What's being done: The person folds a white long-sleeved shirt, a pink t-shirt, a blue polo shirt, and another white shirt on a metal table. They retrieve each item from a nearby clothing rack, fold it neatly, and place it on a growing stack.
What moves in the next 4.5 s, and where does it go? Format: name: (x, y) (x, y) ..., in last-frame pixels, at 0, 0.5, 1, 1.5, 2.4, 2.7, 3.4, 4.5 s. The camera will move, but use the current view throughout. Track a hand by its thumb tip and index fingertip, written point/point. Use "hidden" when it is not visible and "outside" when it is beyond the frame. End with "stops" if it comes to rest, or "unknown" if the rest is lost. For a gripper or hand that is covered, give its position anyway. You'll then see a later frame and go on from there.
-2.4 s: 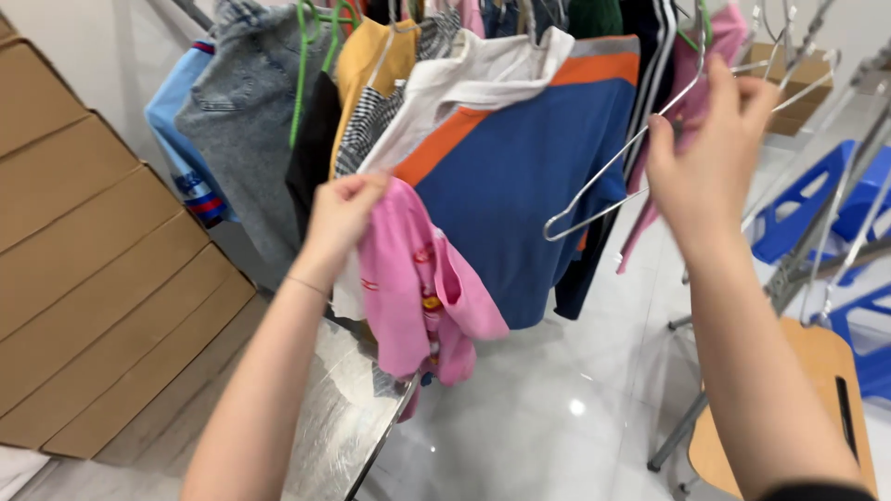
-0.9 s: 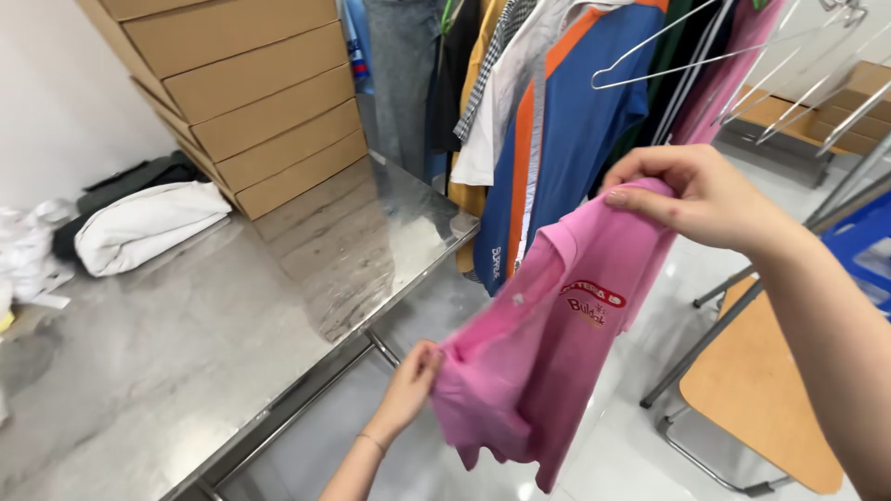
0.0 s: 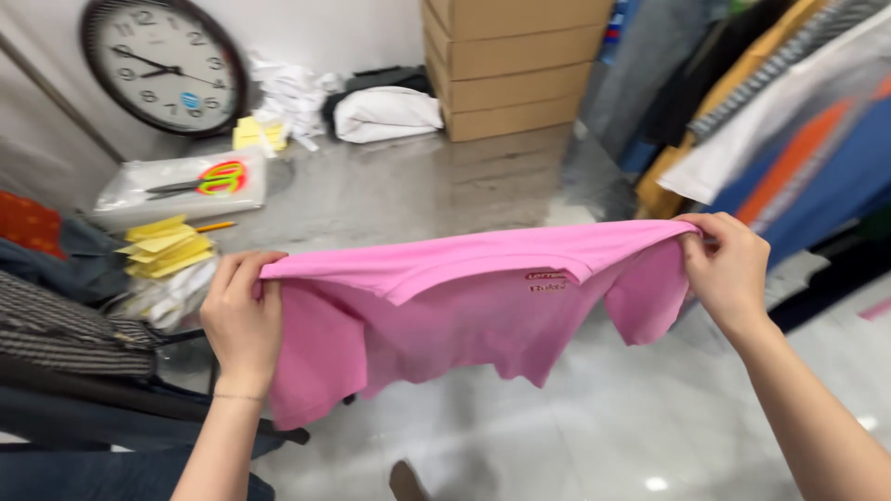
pink t-shirt: (473, 306) (381, 234) (398, 200) (402, 213) (401, 210) (413, 211) (414, 224) (409, 235)
left hand: (268, 271)/(281, 255) (215, 205)/(213, 200) (273, 155)/(266, 164) (309, 181)/(301, 201) (283, 173)/(283, 180) (381, 194)/(377, 192) (331, 191)/(312, 197) (326, 222)/(326, 214)
right hand: (692, 234)/(674, 222) (555, 128)/(560, 127) (496, 114)/(505, 115) (473, 156)/(485, 165) (537, 176)/(544, 182) (503, 160)/(511, 165) (472, 161)/(484, 159) (482, 188)/(479, 185)

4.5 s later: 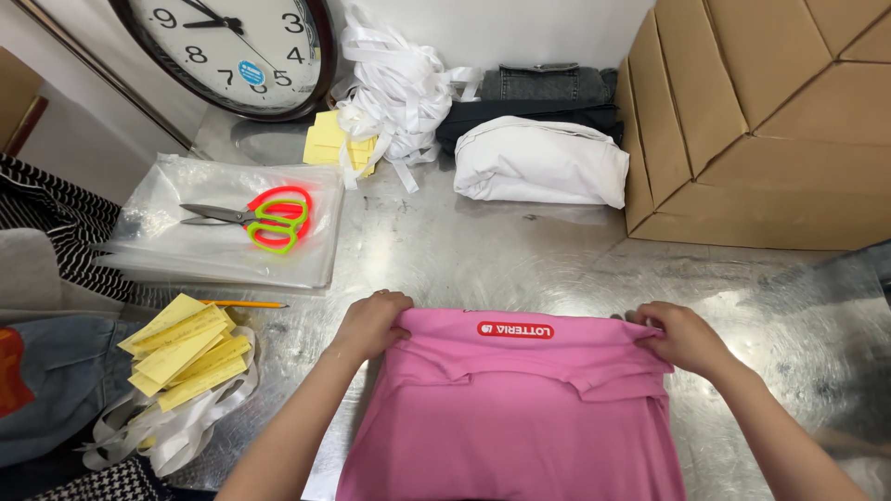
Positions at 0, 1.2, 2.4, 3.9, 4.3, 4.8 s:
pink t-shirt: (515, 401) (507, 432) (502, 434) (512, 449) (512, 420) (494, 425)
left hand: (398, 337)/(401, 322) (394, 369)/(405, 362) (393, 385)/(389, 348) (398, 438)/(390, 397) (395, 459)/(380, 430) (395, 440)/(387, 402)
right hand: (649, 341)/(645, 337) (649, 392)/(630, 368) (621, 411)/(611, 367) (635, 434)/(620, 392) (639, 454)/(635, 435) (611, 441)/(607, 384)

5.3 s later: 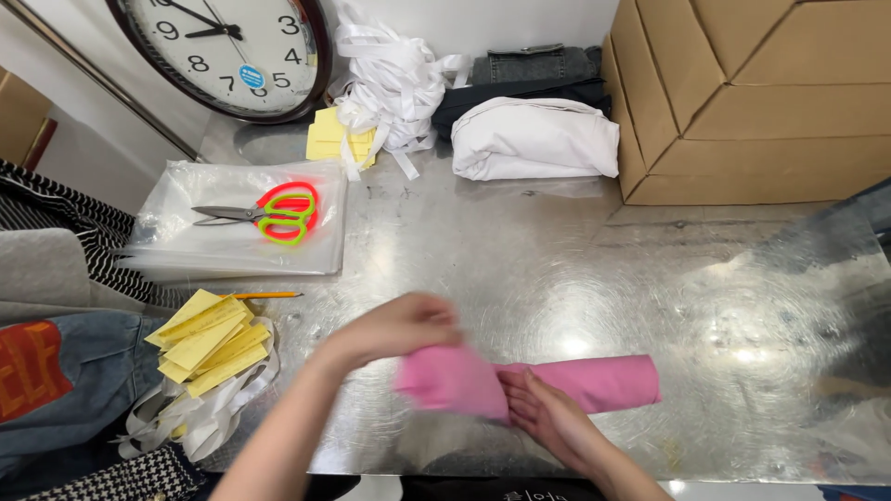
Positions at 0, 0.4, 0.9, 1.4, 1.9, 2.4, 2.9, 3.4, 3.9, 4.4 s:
pink t-shirt: (522, 384) (610, 393) (572, 388) (547, 345) (554, 27) (542, 43) (537, 50) (537, 50) (537, 50) hidden
left hand: (464, 337)/(446, 339) (642, 411)/(643, 369) (523, 411)/(574, 376) (493, 374)/(518, 331) (507, 59)/(542, 16) (536, 98)/(538, 73) (475, 193)/(457, 152) (538, 322)/(545, 276) outside outside
right hand: (522, 383)/(500, 377) (567, 410)/(544, 400) (675, 423)/(652, 423) (600, 329)/(597, 335) (616, 21)/(621, 34) (595, 50)/(612, 56) (696, 121)/(657, 128) (865, 365)/(789, 340) outside unknown

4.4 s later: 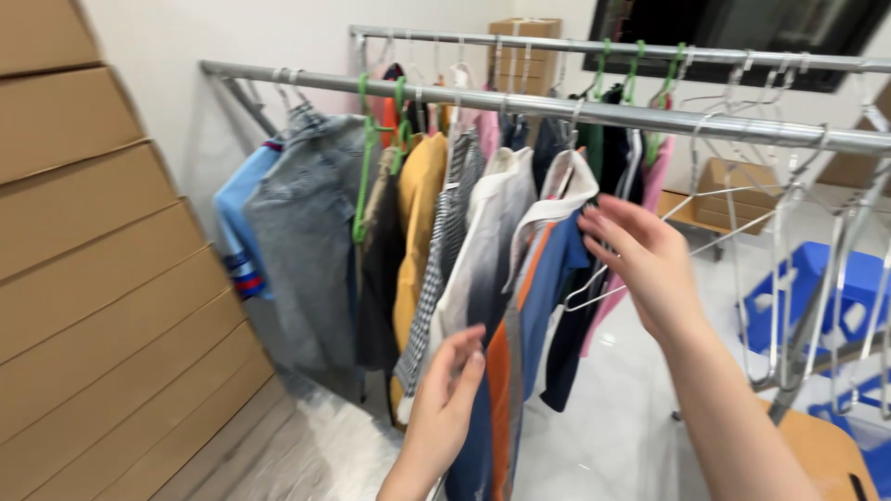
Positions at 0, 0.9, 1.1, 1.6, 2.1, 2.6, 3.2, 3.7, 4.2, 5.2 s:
blue polo shirt with orange stripes: (522, 327) (545, 333) (553, 332) (528, 403) (511, 388) (558, 399) (613, 414) (622, 484) outside outside
silver wire hanger: (572, 146) (565, 169) (557, 223) (589, 260) (627, 219) (735, 260) outside hidden hidden hidden
left hand: (476, 356)/(484, 332) (542, 232)/(526, 264) (573, 326)/(552, 322) (526, 343)/(522, 345) (524, 312)/(498, 326) (584, 333)/(568, 346) (666, 298)/(669, 298) (687, 380)/(683, 383) outside unknown
right hand: (596, 222)/(594, 203) (565, 174)/(562, 187) (564, 218)/(559, 233) (566, 246)/(577, 252) (623, 178)/(617, 185) (772, 212)/(751, 218) outside (689, 480)/(702, 443) (654, 464)/(615, 468) outside

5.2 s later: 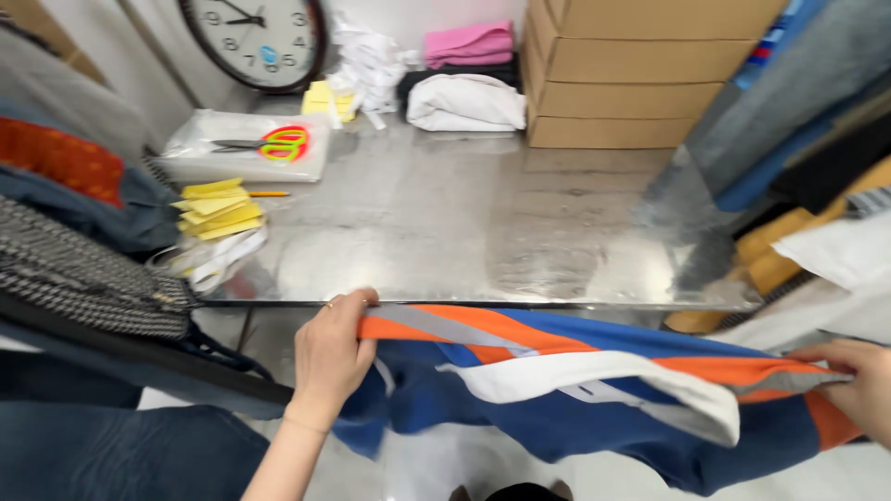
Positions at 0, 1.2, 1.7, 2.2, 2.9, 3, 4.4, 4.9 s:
blue polo shirt with orange stripes: (585, 397) (505, 245) (450, 259) (459, 188) (456, 199) (456, 205) (454, 241) (455, 246)
left hand: (360, 333)/(369, 303) (314, 233)/(319, 242) (248, 210)/(255, 211) (287, 74)/(284, 80) (410, 149)/(385, 161) (407, 162)/(395, 174) (340, 326)/(343, 336) (292, 301)/(302, 307)

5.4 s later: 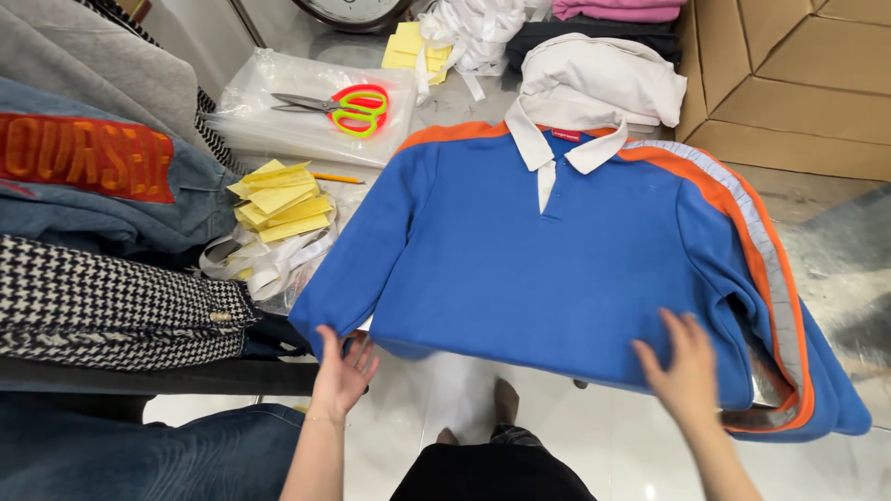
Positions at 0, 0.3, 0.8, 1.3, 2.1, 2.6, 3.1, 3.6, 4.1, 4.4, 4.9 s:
blue polo shirt with orange stripes: (550, 264) (557, 265) (580, 268) (585, 264) (575, 273) (566, 265) (563, 267) (554, 264) (551, 242) (549, 260) (542, 265)
left hand: (321, 326)/(351, 327) (300, 312)/(301, 314) (452, 316)/(464, 306) (419, 241)/(423, 252) (417, 245)/(403, 248) (465, 156)/(466, 152) (474, 153)/(473, 131) (486, 190)/(478, 159) (673, 326)/(668, 286) (519, 323)/(515, 305) (425, 334)/(423, 310)
right hand: (642, 348)/(669, 314) (610, 332)/(629, 304) (719, 320)/(693, 314) (681, 327)/(693, 319) (706, 415)/(726, 409) (678, 391)/(695, 394) (735, 411)/(731, 424) (879, 445)/outside (753, 220)/(749, 230) (638, 264)/(636, 253) (719, 300)/(703, 314)

